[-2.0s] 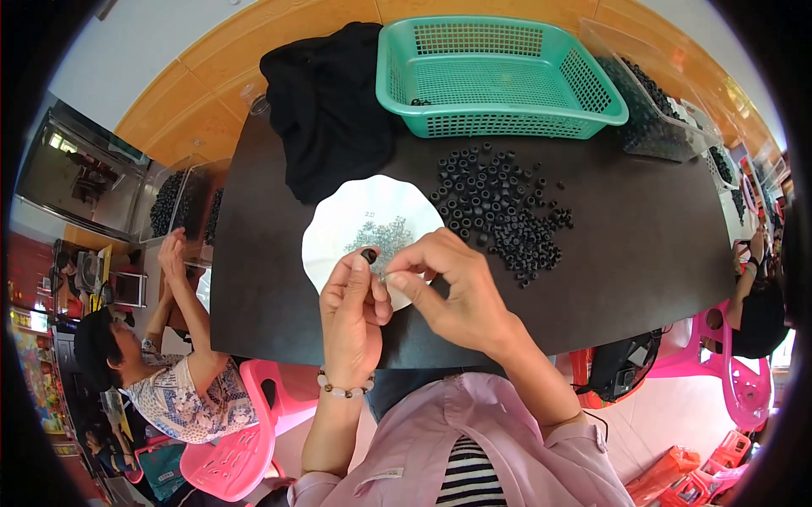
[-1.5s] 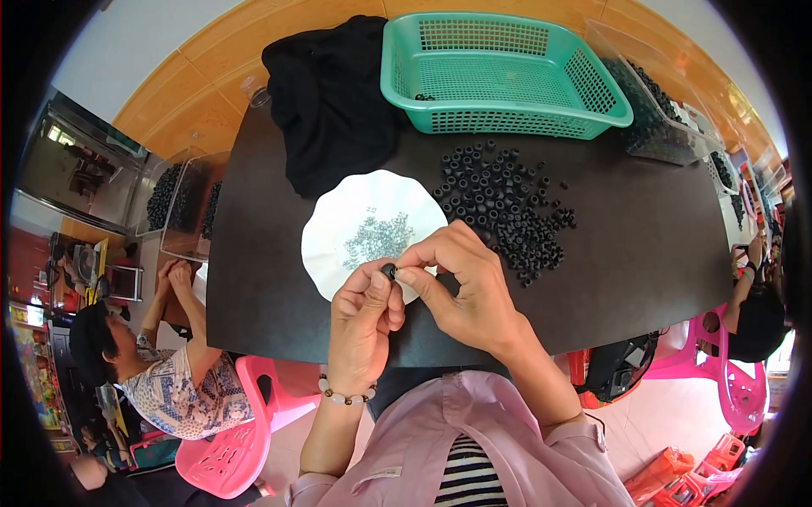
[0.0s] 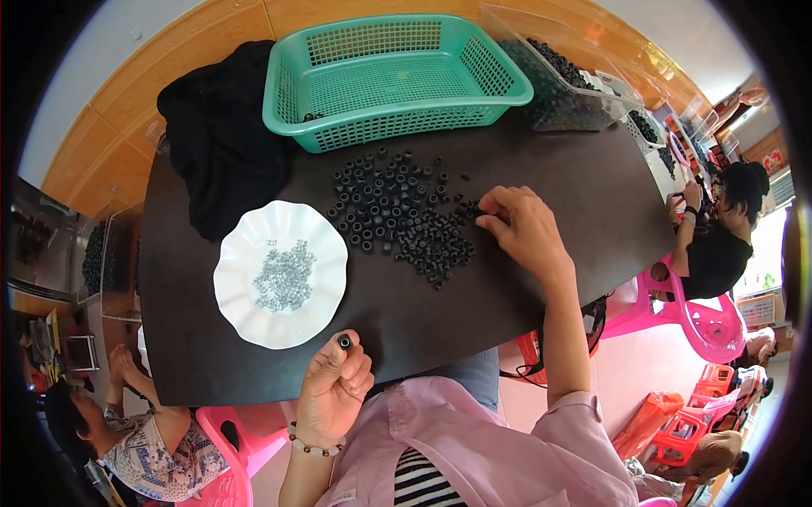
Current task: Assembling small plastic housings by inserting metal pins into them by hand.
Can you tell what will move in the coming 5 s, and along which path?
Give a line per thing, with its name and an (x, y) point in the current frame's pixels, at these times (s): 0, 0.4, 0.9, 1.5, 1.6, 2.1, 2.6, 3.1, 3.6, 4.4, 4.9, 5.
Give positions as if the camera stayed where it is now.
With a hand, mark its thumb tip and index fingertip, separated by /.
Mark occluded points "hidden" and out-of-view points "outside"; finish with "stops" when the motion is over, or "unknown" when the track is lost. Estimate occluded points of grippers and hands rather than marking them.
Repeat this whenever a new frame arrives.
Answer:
black plastic housing: (344, 341) (351, 340) (361, 338) (368, 330) (368, 331) (368, 331) (367, 330) (368, 332) (370, 349) (374, 355) stops
small metal spring pin: (344, 341) (351, 340) (363, 339) (369, 331) (369, 332) hidden hidden hidden hidden hidden hidden hidden
small black plastic insert: hidden (479, 215) (405, 281) (382, 328) (379, 330) (375, 332) (374, 332) (375, 335) hidden hidden hidden hidden
left hand: (335, 345)/(353, 341) (342, 343)/(360, 339) (349, 338)/(371, 336) (351, 332)/(379, 327) (351, 333)/(378, 326) (353, 333)/(377, 326) (347, 331)/(373, 331) (355, 337)/(372, 329) (354, 348)/(371, 360) (358, 351)/(372, 358) (362, 352)/(375, 365) (362, 352)/(375, 365)
right hand: (488, 217)/(492, 209) (483, 216)/(476, 206) (416, 282)/(405, 269) (391, 327)/(383, 316) (390, 330)/(381, 319) (385, 339)/(382, 326) (385, 337)/(383, 324) (384, 343)/(376, 322) (376, 368)/(356, 338) (376, 367)/(357, 341) (376, 372)/(359, 344) (375, 374)/(360, 344)

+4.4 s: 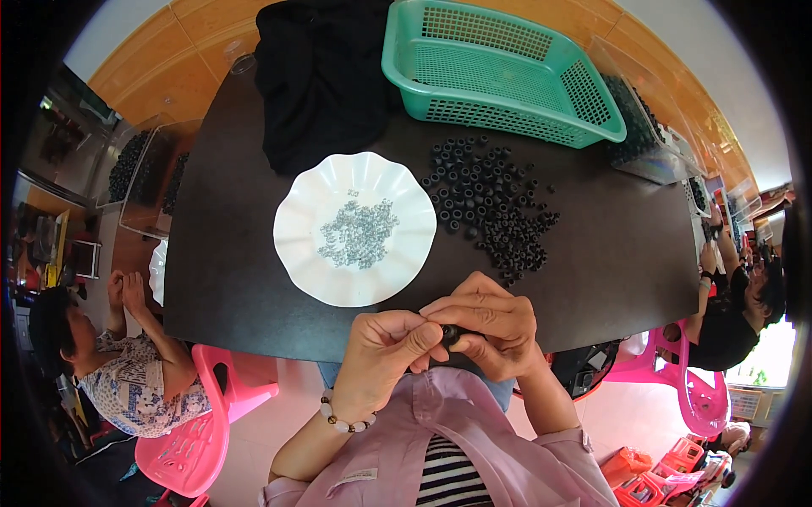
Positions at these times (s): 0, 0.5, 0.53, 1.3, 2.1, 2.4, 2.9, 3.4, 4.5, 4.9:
black plastic housing: (449, 335) (453, 336) (453, 336) (446, 322) (445, 306) (443, 303) (443, 309) hidden hidden hidden
left hand: (435, 327)/(442, 337) (439, 329)/(442, 344) (439, 329)/(442, 344) (433, 321)/(443, 329) (427, 302)/(440, 317) (427, 301)/(440, 313) (430, 306)/(438, 322) (408, 306)/(427, 308) (411, 311)/(426, 312) (413, 310)/(430, 311)
right hand: (450, 347)/(436, 316) (452, 352)/(437, 320) (451, 354)/(437, 320) (451, 357)/(431, 304) (458, 330)/(463, 281) (459, 318)/(471, 301) (450, 324)/(460, 292) (552, 207)/(556, 185) (505, 221)/(497, 206) (502, 219)/(499, 209)

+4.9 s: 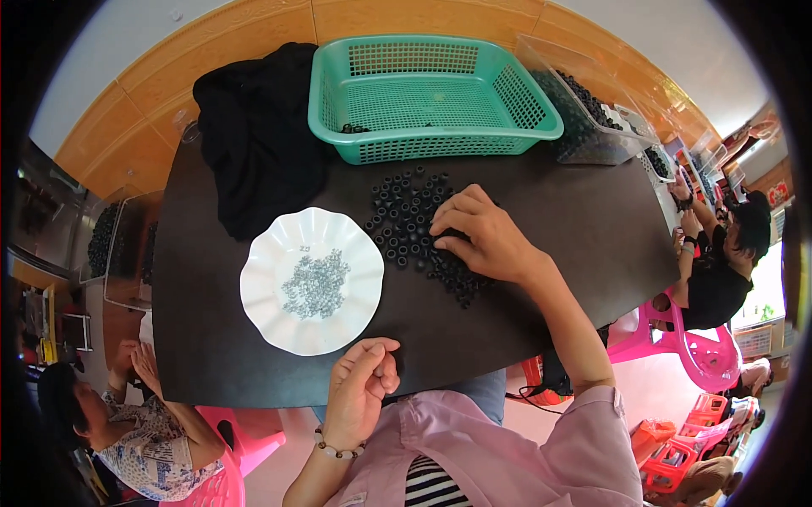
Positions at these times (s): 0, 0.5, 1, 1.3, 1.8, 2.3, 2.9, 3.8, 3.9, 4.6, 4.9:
black plastic housing: hidden (396, 363) (374, 359) (375, 356) (373, 354) (359, 337) (391, 344) stops
small metal spring pin: hidden hidden hidden hidden hidden (339, 314) (365, 329) (395, 346) stops
left hand: (377, 347)/(393, 346) (378, 361)/(400, 351) (362, 362)/(383, 354) (362, 359)/(383, 351) (360, 357)/(382, 349) (348, 345)/(370, 335) (379, 344)/(398, 330) (387, 351)/(400, 338) stops
right hand: (448, 245)/(443, 236) (412, 364)/(398, 352) (386, 304)/(369, 292) (338, 245)/(326, 239) (319, 243)/(312, 244) (358, 305)/(344, 307) (399, 341)/(384, 335) (522, 271)/(521, 260) (520, 272)/(518, 262) (505, 278)/(505, 270) (503, 269)/(497, 263)

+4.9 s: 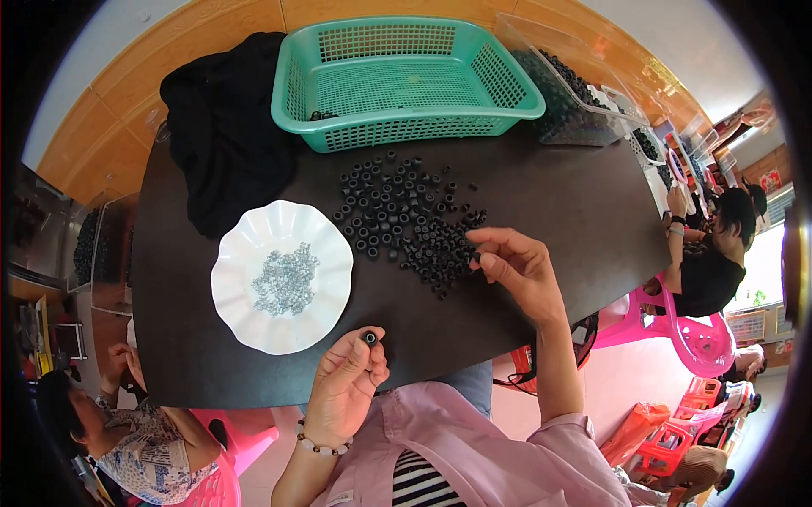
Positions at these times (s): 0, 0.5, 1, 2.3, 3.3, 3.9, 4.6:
black plastic housing: (369, 337) (366, 338) (373, 340) (382, 351) (380, 352) (351, 345) hidden
small black plastic insert: (477, 256) (450, 280) (429, 302) (391, 348) hidden hidden hidden
left hand: (361, 343)/(376, 332) (355, 343)/(373, 333) (359, 345)/(381, 335) (371, 354)/(385, 339) (359, 350)/(380, 358) (340, 349)/(357, 357) (357, 340)/(379, 327)
right hand: (482, 258)/(475, 251) (455, 280)/(450, 271) (437, 300)/(431, 292) (393, 360)/(394, 338) (382, 373)/(364, 341) (354, 362)/(331, 336) (395, 269)/(380, 233)

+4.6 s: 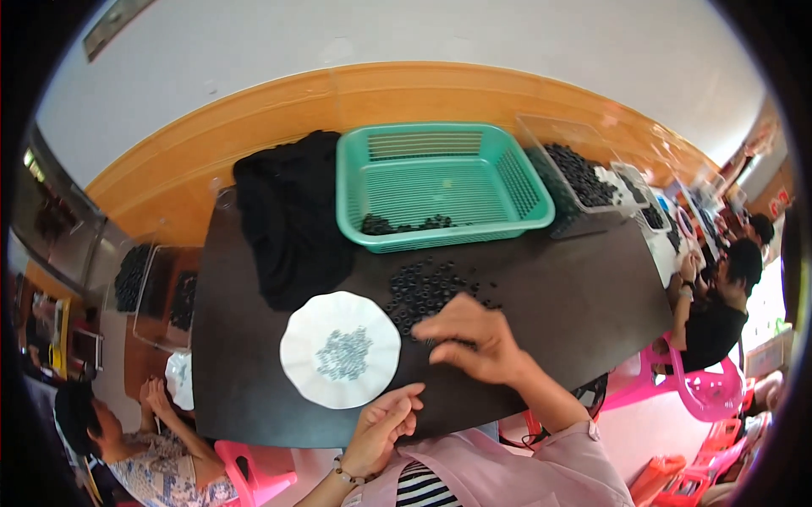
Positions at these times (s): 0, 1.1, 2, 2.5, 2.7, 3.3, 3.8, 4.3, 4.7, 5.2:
black plastic housing: hidden hidden hidden hidden (453, 268) (407, 382) (399, 392) (385, 410) (363, 414) (353, 410)
left hand: (402, 401)/(418, 392) (356, 465)/(355, 463) (344, 474)/(348, 467) (394, 414)/(403, 412) (397, 404)/(406, 401) (389, 383)/(411, 375) (384, 399)/(399, 386) (373, 411)/(390, 398) (352, 416)/(369, 414) (344, 414)/(354, 412)
right hand: (437, 355)/(429, 331) (505, 227)/(503, 212) (491, 265)/(483, 259) (462, 267)/(453, 256) (457, 276)/(454, 263) (416, 385)/(405, 364) (411, 399)/(392, 382) (399, 412)/(373, 399) (360, 327)/(353, 322) (352, 333)/(346, 331)

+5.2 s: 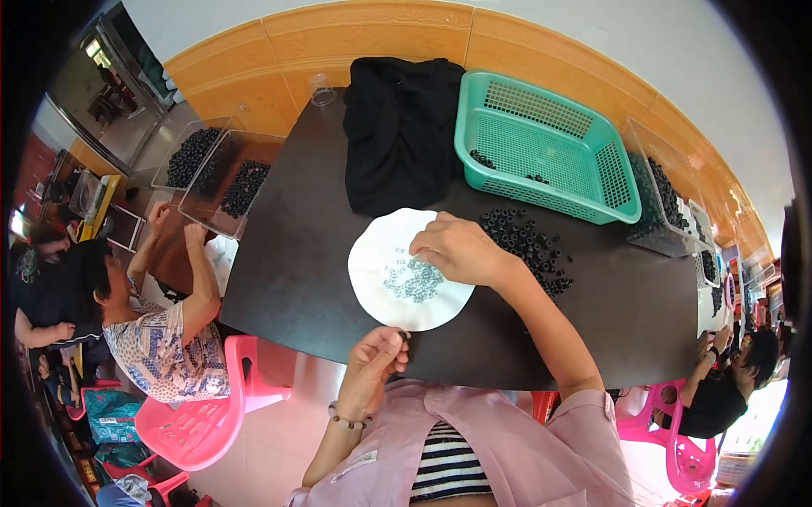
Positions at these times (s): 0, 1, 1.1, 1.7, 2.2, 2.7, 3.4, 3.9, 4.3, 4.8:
black plastic housing: (403, 335) (405, 310) (406, 307) (431, 310) (441, 334) (447, 348) (451, 341) (452, 339) (472, 335) (478, 330)
small metal spring pin: hidden hidden hidden (436, 311) hidden hidden (451, 341) (453, 339) (472, 336) (479, 332)
small black plastic insert: hidden hidden hidden hidden hidden hidden hidden (548, 262) (520, 309) (499, 326)
left hand: (393, 336)/(403, 337) (397, 317)/(405, 315) (398, 309)/(409, 308) (417, 307)/(432, 307) (433, 332)/(446, 327) (442, 345)/(453, 345) (441, 335)/(453, 342) (444, 333)/(453, 341) (463, 329)/(471, 335) (468, 326)/(480, 332)
right hand: (428, 255)/(422, 251) (424, 263)/(424, 258) (428, 267)/(427, 261) (449, 315)/(453, 307) (463, 340)/(465, 334) (466, 355)/(470, 337) (559, 274)/(562, 267) (552, 271)/(554, 263) (528, 310)/(522, 302) (503, 335)/(506, 322)

